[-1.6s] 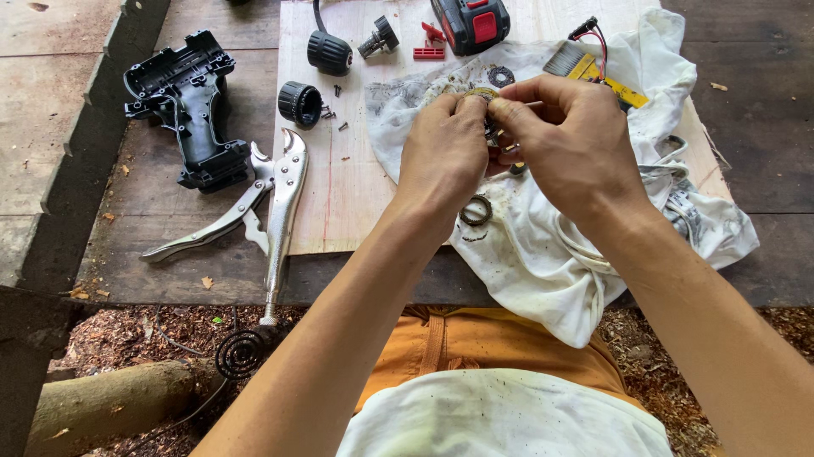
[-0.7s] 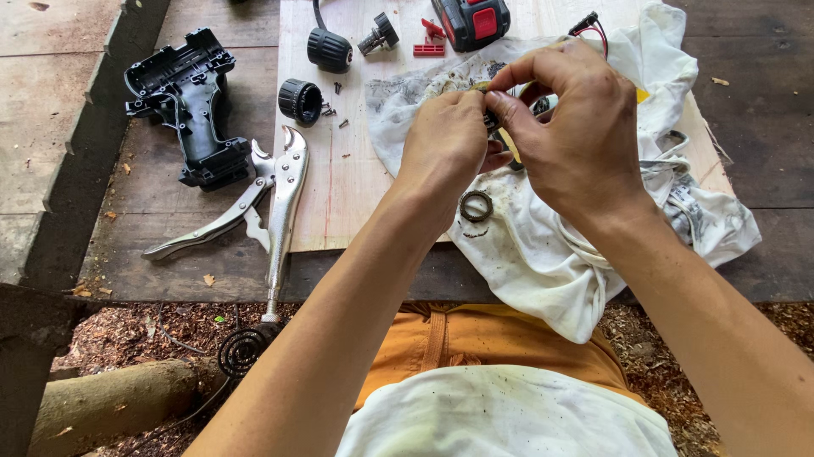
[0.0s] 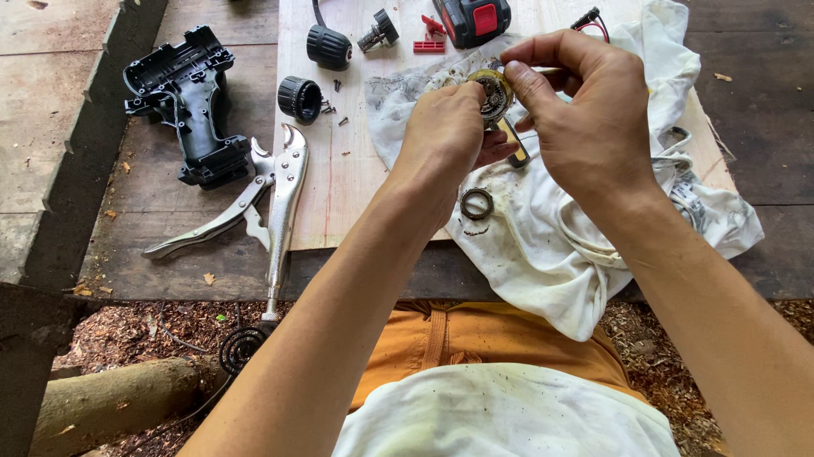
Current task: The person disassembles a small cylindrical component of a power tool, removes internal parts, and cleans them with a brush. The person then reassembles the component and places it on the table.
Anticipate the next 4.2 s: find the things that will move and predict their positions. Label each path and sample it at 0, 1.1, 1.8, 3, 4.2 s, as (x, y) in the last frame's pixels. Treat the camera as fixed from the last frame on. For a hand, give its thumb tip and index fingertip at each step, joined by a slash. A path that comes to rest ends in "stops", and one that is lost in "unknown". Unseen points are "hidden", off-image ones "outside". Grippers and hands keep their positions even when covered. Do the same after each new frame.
right hand: (508, 69)/(502, 63) (503, 71)/(503, 60) (496, 96)/(506, 90) (497, 81)/(505, 79) (504, 84)/(511, 73)

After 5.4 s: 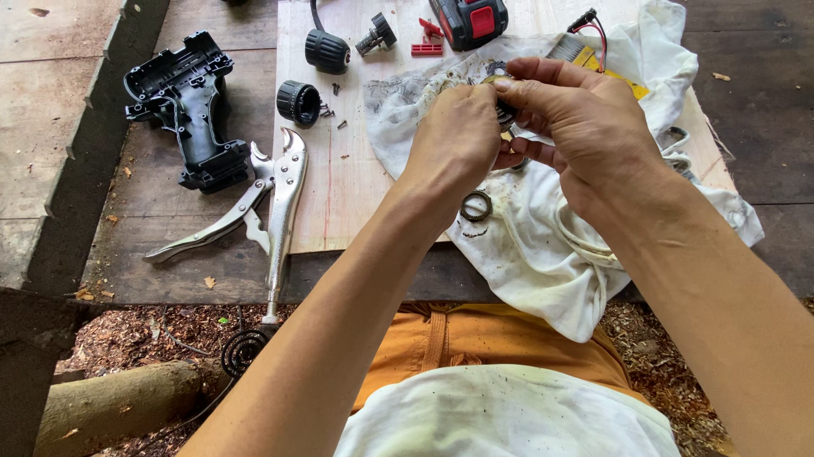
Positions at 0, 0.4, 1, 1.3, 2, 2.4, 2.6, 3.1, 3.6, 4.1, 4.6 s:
left hand: (490, 78)/(517, 114) (489, 86)/(506, 113) (489, 84)/(498, 107) (486, 72)/(503, 99) (490, 75)/(505, 92) (489, 75)/(502, 91) (486, 76)/(499, 88) (491, 74)/(503, 89) (497, 84)/(521, 109) (491, 77)/(504, 111) (494, 80)/(495, 105)

